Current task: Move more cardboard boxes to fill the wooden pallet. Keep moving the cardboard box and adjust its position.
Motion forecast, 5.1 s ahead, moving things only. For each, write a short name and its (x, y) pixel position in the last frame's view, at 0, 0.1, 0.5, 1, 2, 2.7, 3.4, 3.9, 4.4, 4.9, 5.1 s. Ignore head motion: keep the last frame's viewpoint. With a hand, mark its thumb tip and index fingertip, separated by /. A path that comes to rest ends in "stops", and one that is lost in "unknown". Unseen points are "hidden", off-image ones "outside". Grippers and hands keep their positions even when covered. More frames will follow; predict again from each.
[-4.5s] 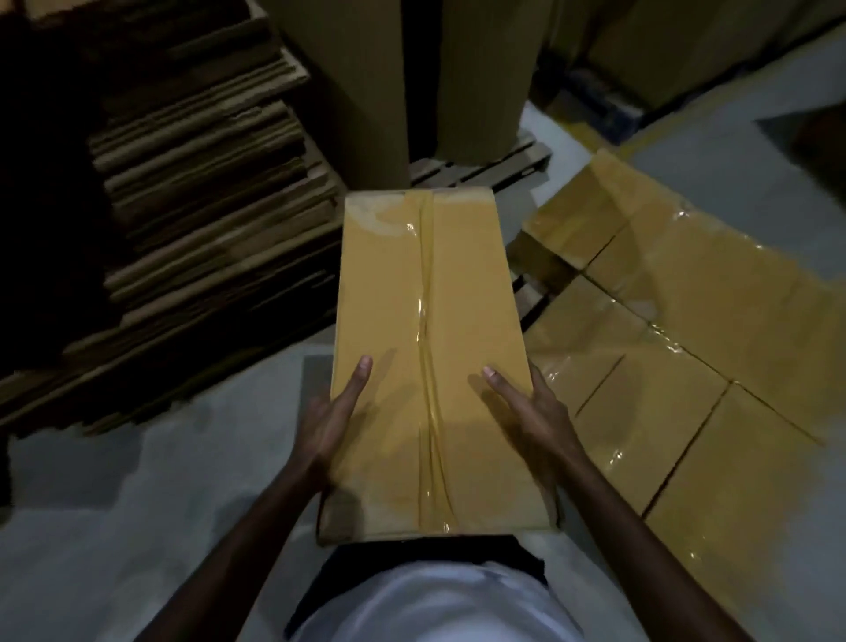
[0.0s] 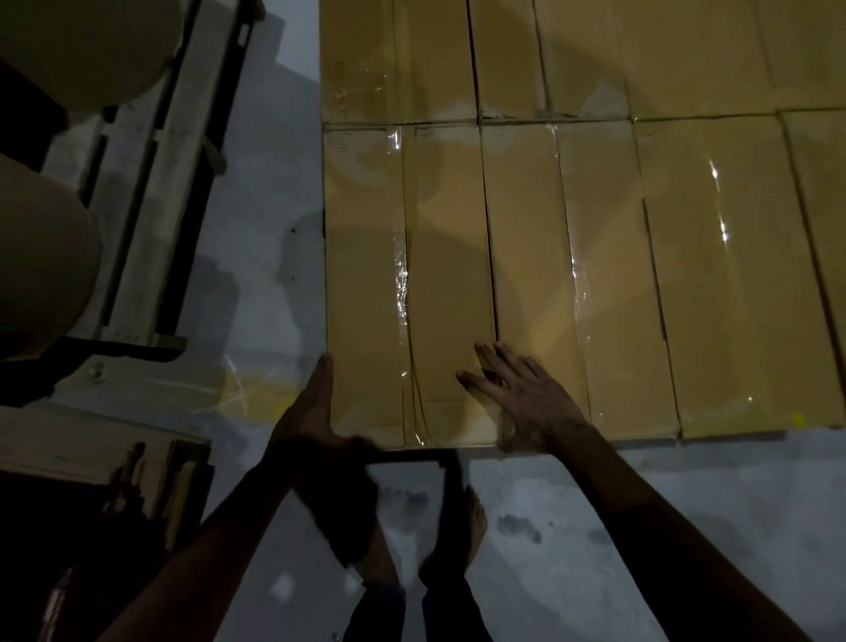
cardboard box with wrinkled clear tape: hidden (409, 285) (403, 262) stops

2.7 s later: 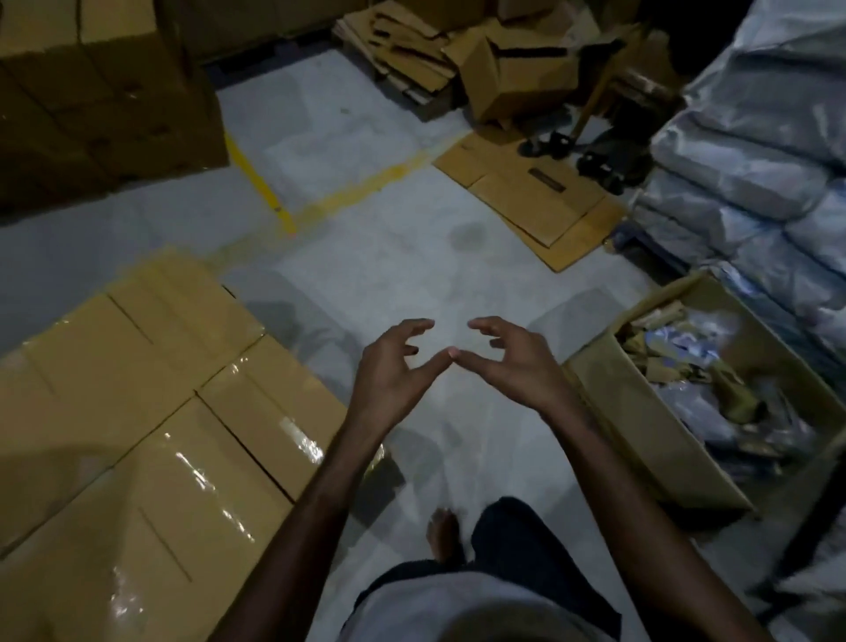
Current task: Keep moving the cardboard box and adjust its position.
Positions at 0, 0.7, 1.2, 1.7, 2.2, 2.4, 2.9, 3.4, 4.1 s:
left hand: (454, 346)/(434, 317) (320, 5)/(305, 1) outside outside outside outside outside outside outside
right hand: (448, 350)/(467, 322) (330, 47)/(332, 43) outside outside outside outside outside outside outside

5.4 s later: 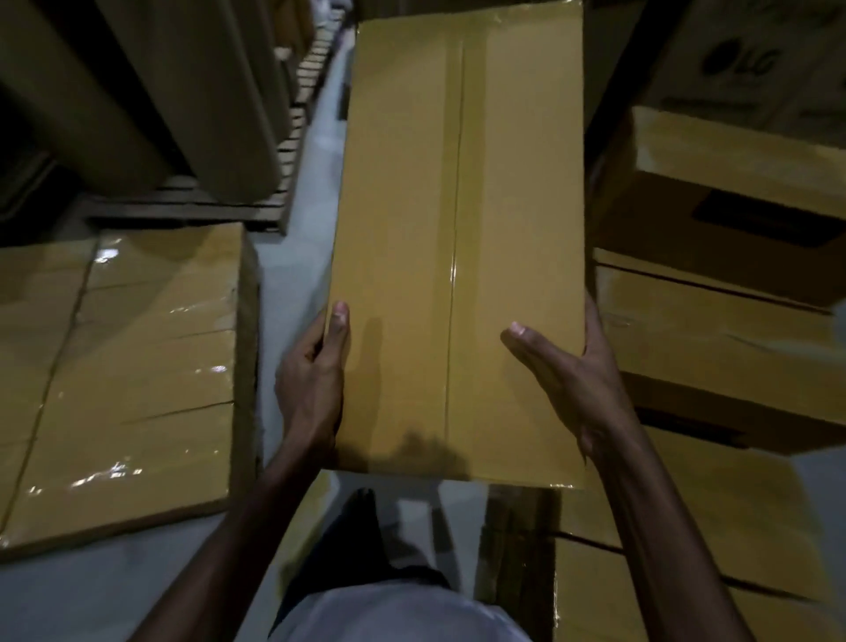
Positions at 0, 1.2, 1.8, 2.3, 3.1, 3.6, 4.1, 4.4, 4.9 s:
plain taped cardboard box: (460, 252) outside (57, 424) (71, 451) (65, 447) (65, 442) (96, 439) (95, 436) (95, 444)
left hand: (337, 306)/(342, 296) outside (50, 451)/(72, 486) (72, 484)/(83, 515) (102, 464)/(75, 508) (130, 457)/(118, 500) (146, 464)/(127, 504) (152, 457)/(125, 501) (151, 469)/(125, 504)
right hand: (516, 333)/(574, 275) (19, 296)/(20, 275) (67, 376)/(71, 366) (103, 419)/(85, 400) (102, 413)/(96, 389) (151, 404)/(145, 387) (166, 404)/(155, 381) stops

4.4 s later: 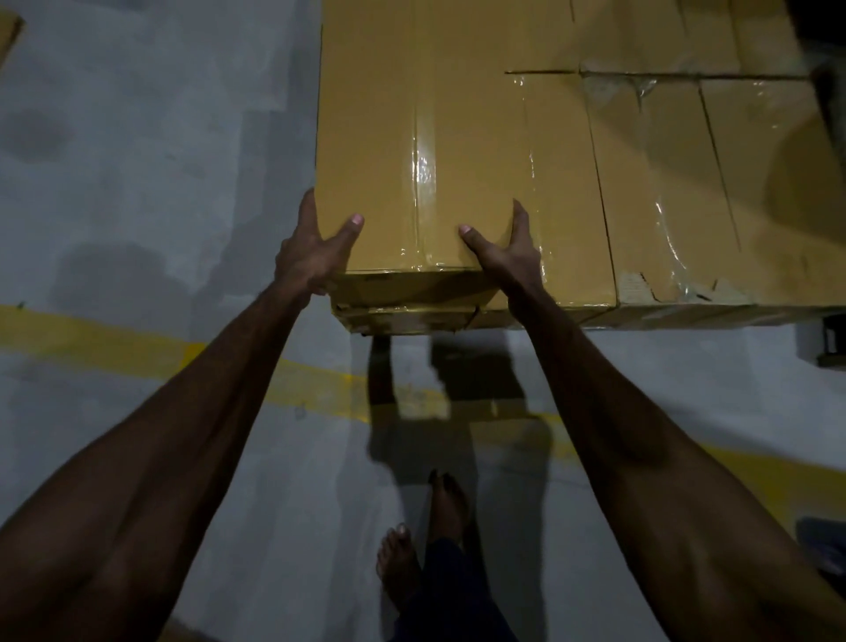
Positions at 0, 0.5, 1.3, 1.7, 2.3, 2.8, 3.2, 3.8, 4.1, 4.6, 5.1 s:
plain taped cardboard box: (420, 126) (409, 129) (413, 131) (412, 132) (413, 138) (411, 132) (410, 133) (412, 103) (412, 103) (412, 103) hidden
left hand: (365, 215)/(314, 187) (346, 216)/(308, 187) (352, 222)/(307, 193) (350, 221)/(307, 194) (351, 220)/(310, 191) (353, 219)/(310, 190) (350, 220)/(303, 190) (362, 230)/(292, 199) (392, 273)/(295, 189) unknown
right hand: (462, 225)/(516, 200) (450, 228)/(503, 202) (455, 237)/(509, 210) (456, 237)/(508, 209) (459, 228)/(507, 196) (460, 224)/(507, 193) (460, 225)/(506, 195) (448, 220)/(513, 186) (350, 130)/(452, 104) unknown

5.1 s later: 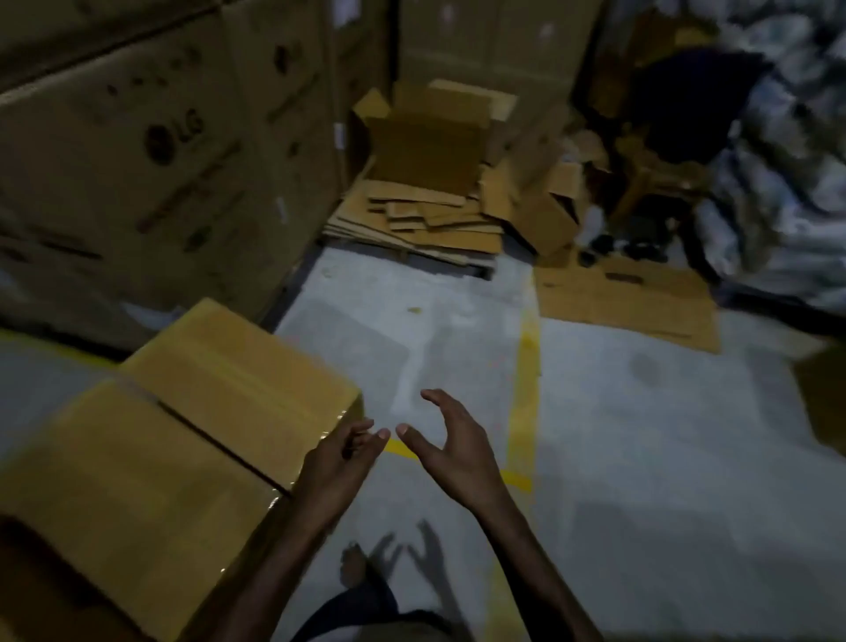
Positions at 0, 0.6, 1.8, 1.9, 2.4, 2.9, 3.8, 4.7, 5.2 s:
taped cardboard box with pale torn patches: hidden outside hidden hidden hidden outside (388, 358) outside outside
left hand: (390, 428)/(380, 423) (161, 399)/(149, 405) unknown
right hand: (400, 423)/(420, 389) (152, 400)/(148, 370) unknown

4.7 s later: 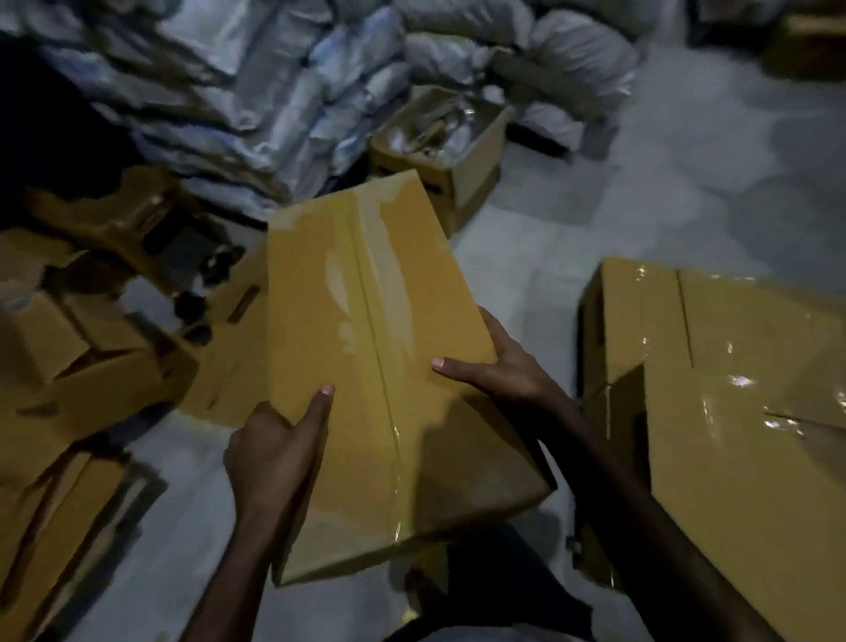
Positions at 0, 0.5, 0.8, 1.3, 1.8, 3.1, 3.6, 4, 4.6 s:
taped cardboard box with pale torn patches: (381, 371) (452, 192) (490, 109) (576, 43) (705, 30) (756, 188) (697, 248) (686, 269) (681, 274)
left hand: (324, 380)/(297, 422) (420, 169)/(385, 201) (459, 91)/(433, 113) (555, 29)/(532, 47) (696, 7)/(667, 23) (784, 178)/(790, 193) (717, 237)/(732, 250) (711, 256)/(725, 269) (711, 263)/(725, 276)
right hand: (437, 355)/(462, 303) (489, 182)/(524, 177) (516, 107)/(553, 109) (588, 32)/(633, 57) (714, 32)/(750, 63) (735, 168)/(711, 188) (677, 224)/(653, 239) (666, 246)/(640, 262) (661, 252)/(635, 267)

